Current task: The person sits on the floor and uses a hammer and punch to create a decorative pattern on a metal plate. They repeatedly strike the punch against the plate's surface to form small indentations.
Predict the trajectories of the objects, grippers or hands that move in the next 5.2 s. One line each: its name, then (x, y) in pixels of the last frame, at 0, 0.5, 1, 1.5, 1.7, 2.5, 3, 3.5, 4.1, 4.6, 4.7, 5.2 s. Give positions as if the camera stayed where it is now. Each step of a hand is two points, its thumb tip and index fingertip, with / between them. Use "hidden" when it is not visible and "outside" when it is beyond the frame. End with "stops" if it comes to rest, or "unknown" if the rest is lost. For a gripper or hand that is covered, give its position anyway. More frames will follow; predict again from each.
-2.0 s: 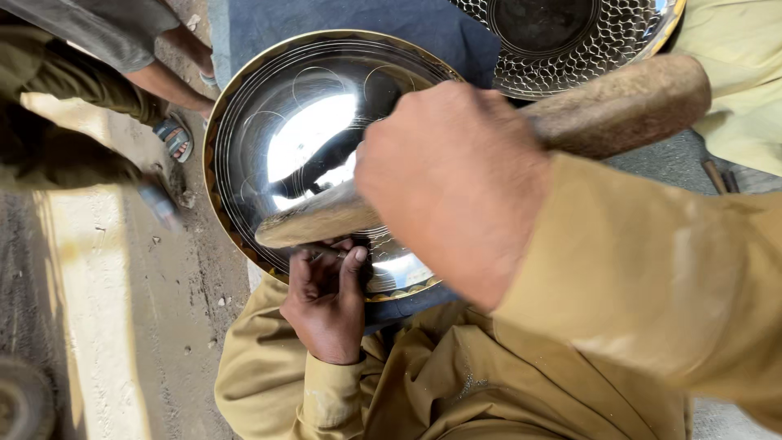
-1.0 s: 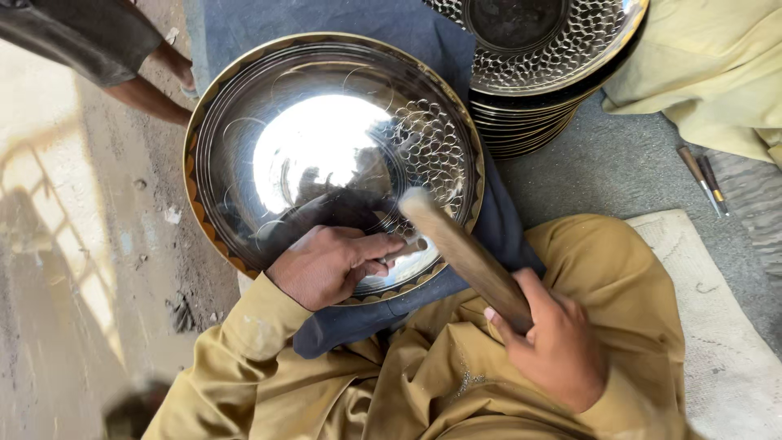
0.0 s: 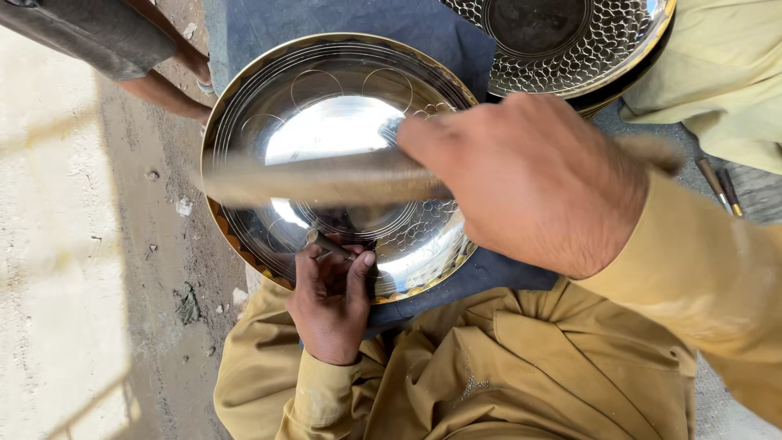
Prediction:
wooden mallet stick: (434, 174) (502, 213) (505, 280) (520, 272) (523, 285) (413, 178) (409, 183) (542, 270) (514, 246) (460, 186) (430, 183) (479, 184)
small metal punch: (332, 247) (370, 229) (422, 249) (427, 255) (429, 251) (323, 241) (284, 258) (434, 253) (416, 237) (344, 243) (342, 248) (353, 244)
left hand: (368, 258)/(334, 248) (380, 254)/(374, 215) (384, 266)/(429, 240) (399, 270)/(437, 248) (380, 262)/(436, 243) (351, 255)/(321, 233) (325, 258)/(304, 253) (407, 274)/(444, 244) (402, 262)/(413, 225) (375, 255)/(350, 252) (374, 255)/(349, 254) (376, 255)/(356, 237)
right hand: (468, 167)/(438, 148) (538, 235)/(510, 194) (506, 316)/(523, 292) (505, 309)/(533, 292) (507, 311)/(528, 293) (452, 181)/(427, 157) (405, 208)/(393, 147) (534, 324)/(560, 294) (537, 282)/(553, 247) (499, 222)/(483, 166) (484, 208)/(452, 156) (499, 189)/(458, 157)

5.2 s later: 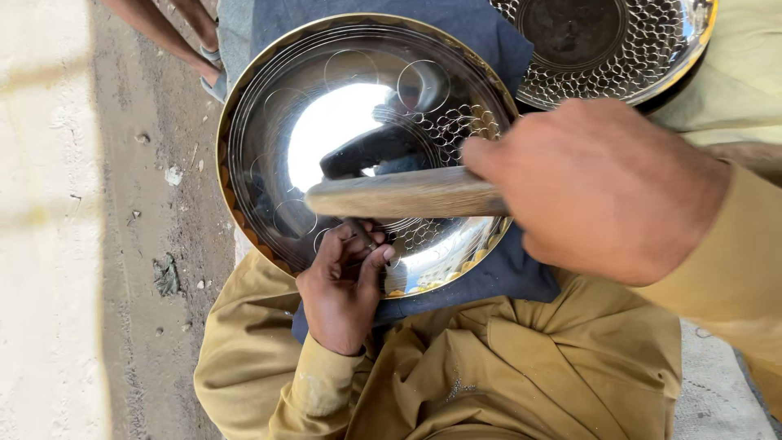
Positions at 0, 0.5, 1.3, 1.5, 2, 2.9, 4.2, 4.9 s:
wooden mallet stick: (507, 189) (537, 242) (560, 287) (531, 258) (473, 164) (537, 197) (517, 186) (469, 161)
small metal punch: (363, 235) (417, 223) (451, 252) (433, 233) (361, 225) (388, 202) (366, 226) (358, 224)
left hand: (386, 249)/(367, 228) (408, 253)/(413, 217) (397, 261)/(452, 239) (413, 251)/(433, 220) (388, 238)/(365, 224) (401, 234)/(402, 191) (384, 239)/(365, 226) (393, 234)/(370, 220)
right hand: (528, 197)/(489, 158) (556, 282)/(569, 243) (537, 315)/(562, 298) (541, 292)/(558, 268) (542, 194)/(514, 144) (554, 254)/(567, 206) (526, 201)/(494, 167) (512, 172)/(477, 127)

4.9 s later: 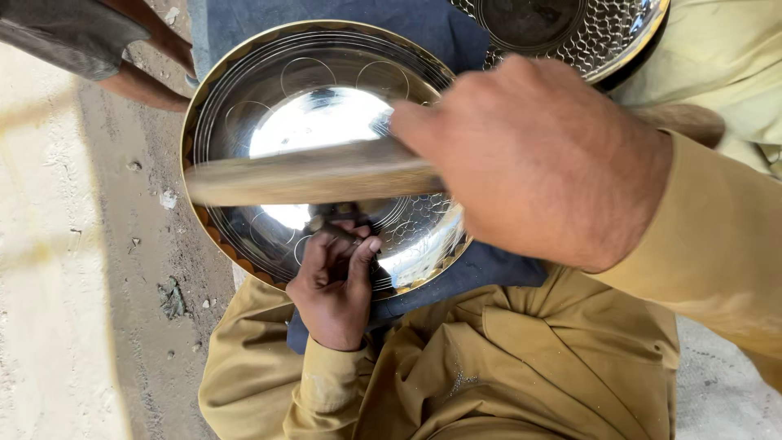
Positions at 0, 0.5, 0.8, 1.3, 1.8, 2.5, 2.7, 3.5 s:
wooden mallet stick: (434, 163) (519, 247) (545, 259) (525, 132) (434, 182) (415, 144) (462, 138) (527, 207)
small metal punch: (340, 233) (426, 230) (429, 229) (372, 217) (318, 241) (309, 254) (309, 258) (363, 226)
left hand: (375, 241)/(351, 229) (402, 253)/(436, 220) (397, 244)/(429, 216) (378, 238)/(377, 202) (356, 240)/(335, 240) (349, 247)/(317, 241) (350, 250)/(304, 236) (368, 242)/(372, 215)
right hand: (477, 170)/(439, 129) (531, 284)/(550, 247) (536, 309)/(551, 269) (553, 195)/(570, 148) (448, 181)/(425, 149) (348, 178)/(351, 134) (357, 197)/(364, 170) (553, 217)/(533, 172)

